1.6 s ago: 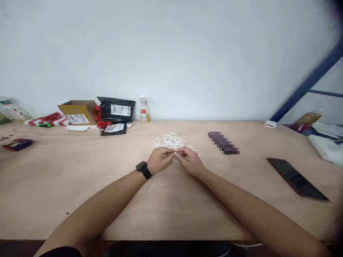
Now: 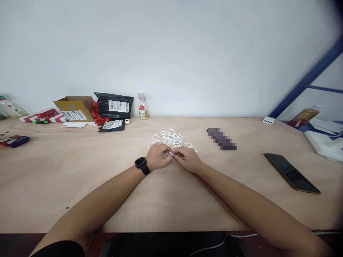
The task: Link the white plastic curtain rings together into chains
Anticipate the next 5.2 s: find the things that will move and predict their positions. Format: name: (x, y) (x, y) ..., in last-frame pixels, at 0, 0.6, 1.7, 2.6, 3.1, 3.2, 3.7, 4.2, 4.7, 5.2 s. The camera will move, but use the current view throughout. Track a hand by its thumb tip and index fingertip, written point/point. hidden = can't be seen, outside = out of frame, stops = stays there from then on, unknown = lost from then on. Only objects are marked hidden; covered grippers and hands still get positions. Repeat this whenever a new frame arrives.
white plastic curtain ring: (171, 153) (173, 153) (171, 155) (174, 169) stops
white plastic curtain ring: hidden hidden hidden (173, 150) (175, 153) (176, 155) (177, 159) (178, 166) stops
white plastic curtain ring: hidden hidden hidden hidden (151, 145) (151, 145) (151, 145) (159, 148) (174, 152) (172, 153)
left hand: (169, 154)/(171, 153) (170, 151)/(174, 151) (167, 154)/(172, 155) (171, 152)/(172, 151) (174, 155)/(175, 155) (175, 157)/(175, 156) (175, 161)/(174, 160) (160, 152)/(161, 150) (174, 154)/(174, 152) (169, 154)/(175, 152)
right hand: (173, 155)/(172, 155) (175, 153)/(173, 153) (174, 156)/(172, 157) (178, 153)/(174, 150) (178, 156)/(175, 154) (179, 156)/(176, 155) (180, 158)/(179, 160) (176, 156)/(176, 157) (175, 153)/(172, 152) (174, 154)/(175, 157)

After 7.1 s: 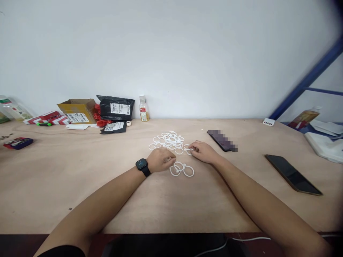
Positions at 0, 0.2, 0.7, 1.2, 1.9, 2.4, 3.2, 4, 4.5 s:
white plastic curtain ring: (188, 147) (187, 146) (176, 154) (173, 158) (175, 157) (174, 160) (175, 160) hidden hidden
white plastic curtain ring: (190, 152) (190, 152) hidden hidden hidden (187, 154) (177, 152) (173, 157) (175, 160)
left hand: (175, 159)/(175, 159) (174, 157)/(175, 157) (173, 155)/(176, 152) (169, 157)/(172, 156) (169, 158)/(175, 158) (170, 160)/(176, 161) (172, 155)/(176, 148) (170, 158)/(174, 156) (168, 155)/(173, 158)
right hand: (193, 151)/(189, 149) (190, 148)/(188, 149) (180, 155)/(178, 157) (177, 159)/(175, 159) (182, 153)/(179, 152) (194, 154)/(187, 153) (181, 152)/(181, 155) (177, 157)/(176, 159) (185, 148)/(181, 146)

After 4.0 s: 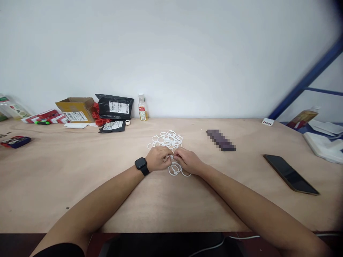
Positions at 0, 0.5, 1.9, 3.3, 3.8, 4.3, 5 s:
white plastic curtain ring: (177, 150) (177, 150) (175, 153) (182, 153) (180, 156) (179, 157) hidden
white plastic curtain ring: (151, 146) (151, 146) (151, 146) (151, 146) (157, 145) (172, 146) (178, 156)
left hand: (168, 158)/(173, 156) (166, 155)/(171, 157) (173, 156)/(171, 157) (178, 166)/(178, 163) (159, 147)/(156, 148) (168, 148)/(170, 145) (175, 158)/(176, 159)
right hand: (175, 157)/(175, 159) (184, 147)/(180, 146) (178, 153)/(173, 150) (190, 149)/(181, 146) (185, 154)/(178, 156) (182, 150)/(178, 144) (182, 156)/(178, 157)

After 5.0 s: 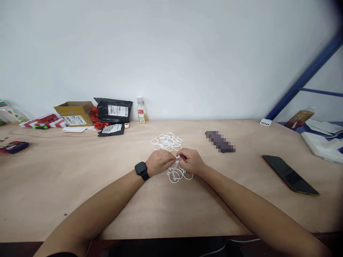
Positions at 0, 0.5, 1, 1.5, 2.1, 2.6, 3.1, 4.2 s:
white plastic curtain ring: hidden hidden (158, 147) (164, 145) (176, 155) (174, 158) stops
left hand: (174, 161)/(175, 162) (162, 148)/(162, 147) (160, 150)/(159, 146) (161, 144)/(162, 145) (172, 155)/(173, 155) (174, 158)/(172, 158) (176, 162)/(175, 157) (173, 157)/(173, 156)
right hand: (181, 158)/(177, 159) (182, 154)/(175, 153) (181, 152)/(176, 151) (181, 151)/(176, 145) (181, 155)/(173, 153) (178, 158)/(175, 158) (181, 157)/(174, 156) (174, 158)/(173, 157)

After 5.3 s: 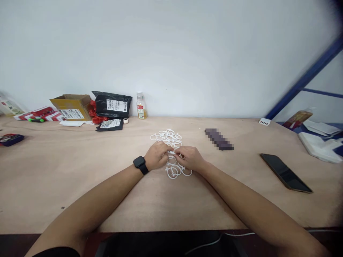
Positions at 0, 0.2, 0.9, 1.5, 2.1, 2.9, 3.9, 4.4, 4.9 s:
white plastic curtain ring: hidden hidden (162, 144) (171, 151) (171, 155) (171, 160) hidden hidden hidden
white plastic curtain ring: hidden hidden hidden hidden hidden (179, 146) (174, 149) (172, 151) (170, 155)
left hand: (167, 154)/(174, 152) (166, 149)/(171, 146) (165, 145)/(164, 145) (171, 152)/(172, 149) (167, 153)/(172, 153) (174, 161)/(176, 157) (171, 150)/(175, 147) (170, 152)/(175, 149) (166, 154)/(171, 154)
right hand: (175, 154)/(176, 156) (177, 156)/(176, 154) (179, 150)/(177, 149) (174, 153)/(173, 153) (174, 155)/(174, 156) (182, 146)/(180, 146) (176, 151)/(175, 151) (173, 154)/(172, 154) (173, 156)/(170, 158)

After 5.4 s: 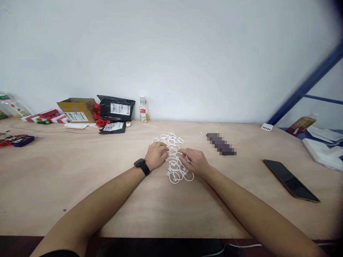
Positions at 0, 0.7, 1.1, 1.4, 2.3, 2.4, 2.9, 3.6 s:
white plastic curtain ring: (168, 149) (171, 152) (175, 151) (174, 155) (174, 158) stops
left hand: (167, 151)/(170, 151) (170, 150)/(167, 157) (172, 154)/(175, 150) (171, 155)/(174, 153) (165, 148)/(168, 146) (163, 148)/(164, 146) (165, 150)/(162, 152) (165, 150)/(164, 151)

